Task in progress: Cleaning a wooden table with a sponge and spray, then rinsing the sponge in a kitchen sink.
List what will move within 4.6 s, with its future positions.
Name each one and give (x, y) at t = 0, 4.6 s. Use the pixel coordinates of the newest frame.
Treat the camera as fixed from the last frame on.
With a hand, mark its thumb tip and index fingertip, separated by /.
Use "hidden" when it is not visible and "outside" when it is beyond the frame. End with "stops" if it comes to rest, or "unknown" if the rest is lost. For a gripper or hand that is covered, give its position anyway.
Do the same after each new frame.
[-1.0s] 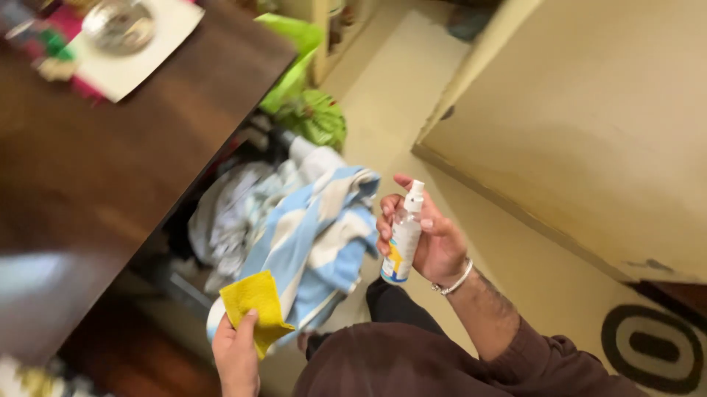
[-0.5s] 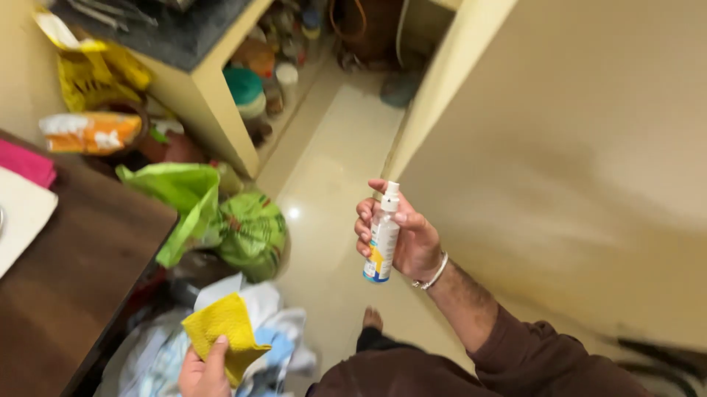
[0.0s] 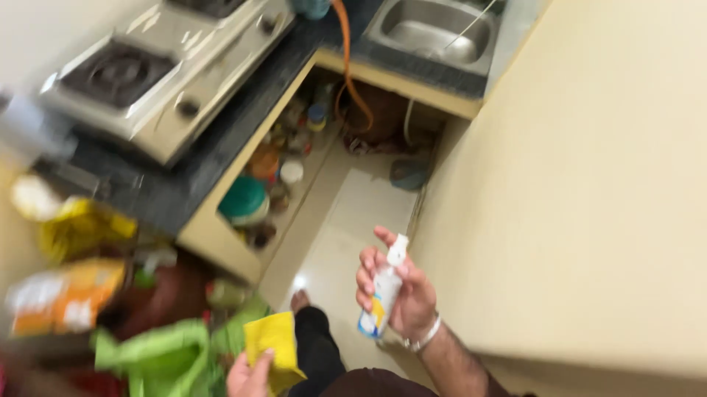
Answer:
yellow sponge cloth: (273, 347) (307, 89)
small white spray bottle: (383, 291) outside
left hand: (264, 354)/(264, 340) (306, 87)/(304, 89)
right hand: (405, 274)/(379, 235) outside

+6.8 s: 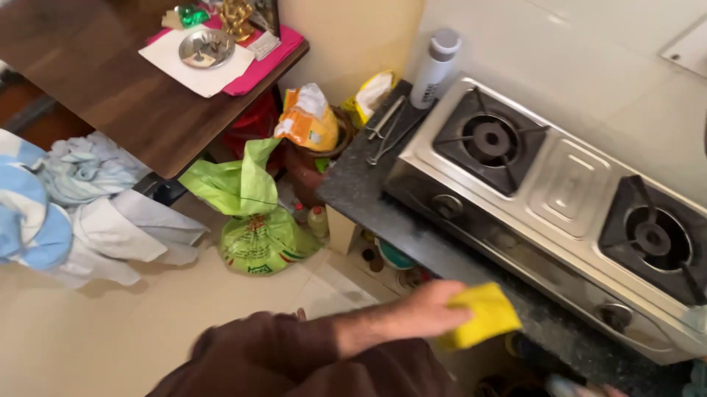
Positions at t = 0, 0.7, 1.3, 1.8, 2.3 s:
yellow sponge cloth: (482, 314) (176, 190) (152, 100) (247, 35) (176, 6)
small white spray bottle: hidden (421, 184) (407, 114) stops
left hand: (465, 318)/(465, 313) (168, 188)/(177, 181) (129, 108)/(137, 104) (112, 161)/(108, 164) (117, 115)/(112, 116)

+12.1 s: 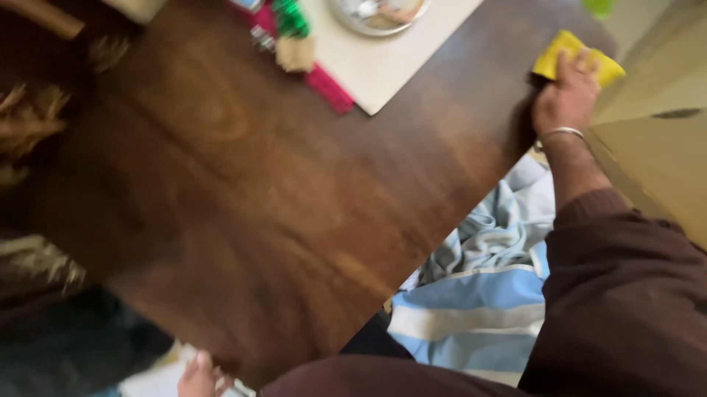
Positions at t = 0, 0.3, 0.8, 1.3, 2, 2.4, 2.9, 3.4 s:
yellow sponge cloth: (577, 61) (505, 114) (354, 268) (285, 369) (169, 234) (290, 295) (315, 139) (134, 292)
right hand: (546, 86)/(545, 54) (495, 138)/(500, 106) (340, 286)/(338, 257) (307, 375)/(271, 371) (185, 262)/(152, 251) (304, 314)/(269, 307) (289, 153)/(293, 127) (144, 311)/(124, 294)

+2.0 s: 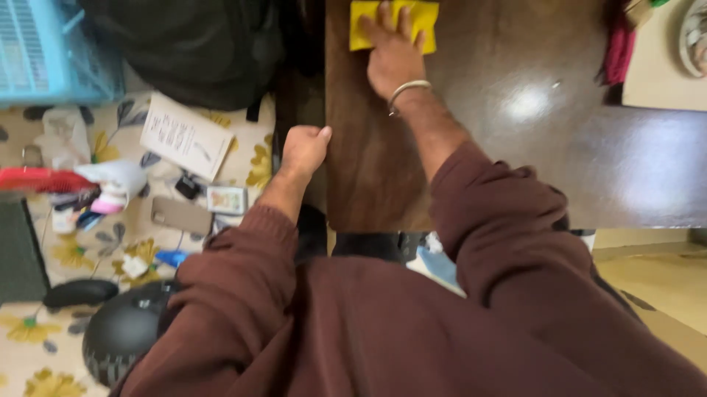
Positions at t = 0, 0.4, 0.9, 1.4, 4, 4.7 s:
yellow sponge cloth: (393, 25) (434, 165) (531, 61) (315, 51) outside (507, 52)
left hand: (328, 133)/(325, 147) (326, 158)/(324, 172) (310, 165)/(310, 170) (319, 157)/(322, 163) unknown
right hand: (378, 64)/(362, 29) (430, 189)/(411, 160) (500, 54)/(520, 35) (312, 74)/(303, 45) outside (483, 70)/(501, 43)

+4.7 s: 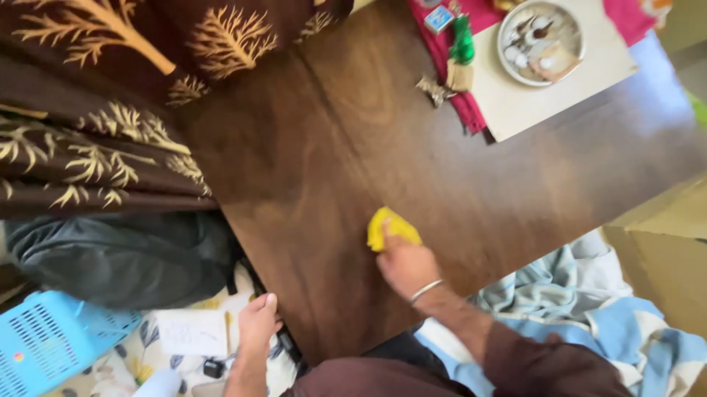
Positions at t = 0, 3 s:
yellow sponge cloth: (391, 230) (598, 181)
left hand: (269, 299)/(272, 298) (296, 278)/(301, 275)
right hand: (380, 255)/(382, 226) (576, 188)/(585, 165)

